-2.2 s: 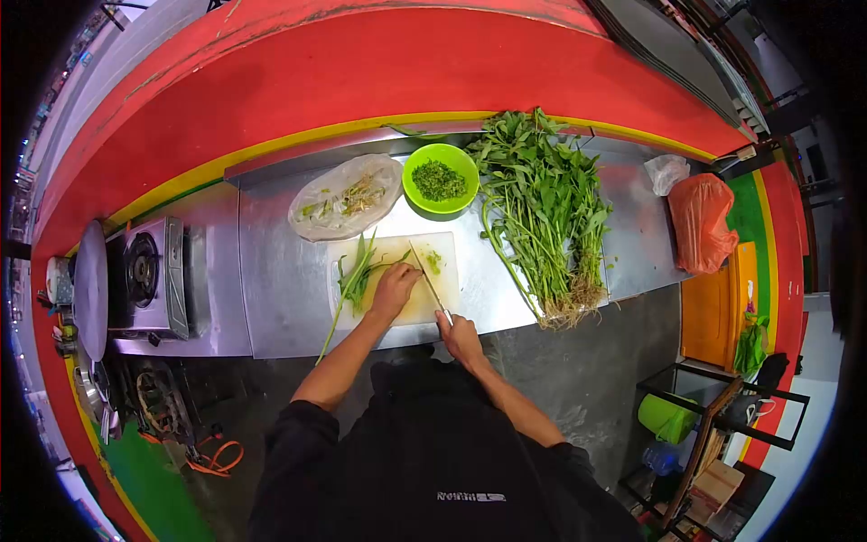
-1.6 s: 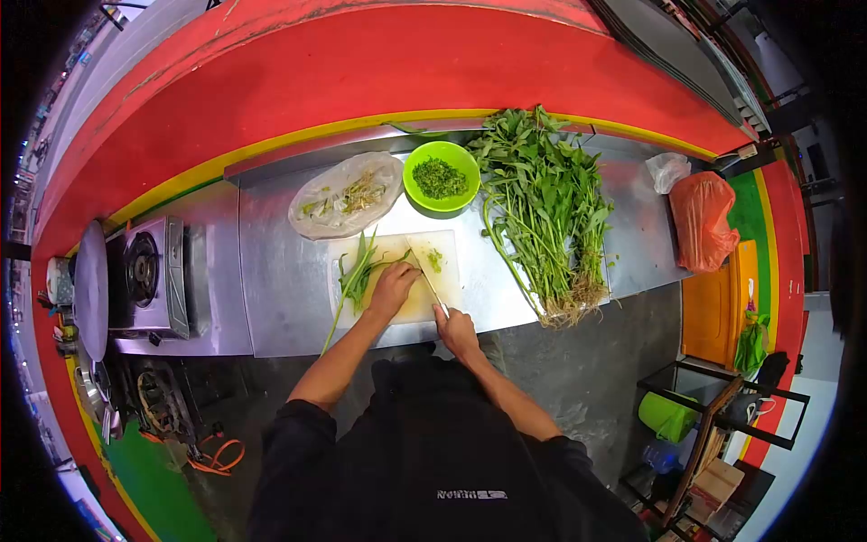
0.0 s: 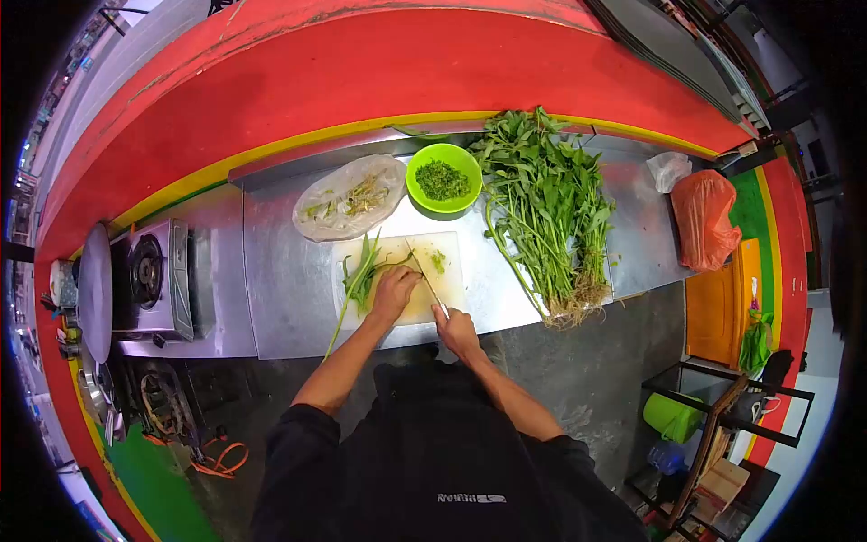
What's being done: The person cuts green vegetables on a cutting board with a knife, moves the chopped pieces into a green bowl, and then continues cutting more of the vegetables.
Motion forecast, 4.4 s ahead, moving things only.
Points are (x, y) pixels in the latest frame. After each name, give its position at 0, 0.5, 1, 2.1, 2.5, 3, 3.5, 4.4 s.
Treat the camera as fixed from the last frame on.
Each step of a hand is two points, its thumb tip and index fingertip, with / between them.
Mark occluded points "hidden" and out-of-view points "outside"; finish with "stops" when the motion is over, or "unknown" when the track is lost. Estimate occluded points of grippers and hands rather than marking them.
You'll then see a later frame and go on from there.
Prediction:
right hand: (435, 302)/(443, 316) (435, 305)/(444, 320) (434, 307)/(444, 321) (440, 310)/(450, 326) (442, 308)/(453, 324) (439, 315)/(449, 329) (439, 318)/(450, 334) (437, 313)/(447, 326)

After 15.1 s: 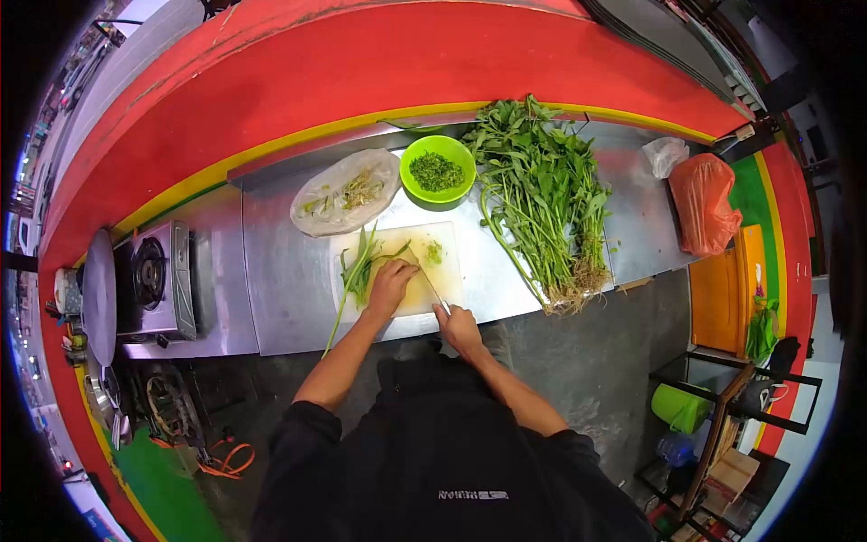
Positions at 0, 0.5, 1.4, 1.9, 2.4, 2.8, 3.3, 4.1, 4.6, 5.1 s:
kitchen knife: (429, 282) (429, 281) (429, 285) (431, 288) (435, 293) (442, 282) (448, 285) (451, 293) (446, 305) (444, 304)
left hand: (413, 272)/(415, 267) (413, 272)/(415, 266) (413, 273)/(417, 266) (413, 271)/(415, 267) (413, 271)/(414, 267) (415, 274)/(417, 262) (418, 281)/(438, 265) (408, 276)/(408, 254) (408, 278)/(417, 268) (407, 278)/(415, 268)
right hand: (435, 301)/(447, 316) (434, 300)/(446, 314) (434, 302)/(445, 314) (436, 309)/(446, 319) (442, 312)/(450, 315) (452, 309)/(460, 310) (459, 310)/(469, 309) (465, 323)/(473, 318) (461, 334)/(463, 322) (459, 328)/(459, 313)

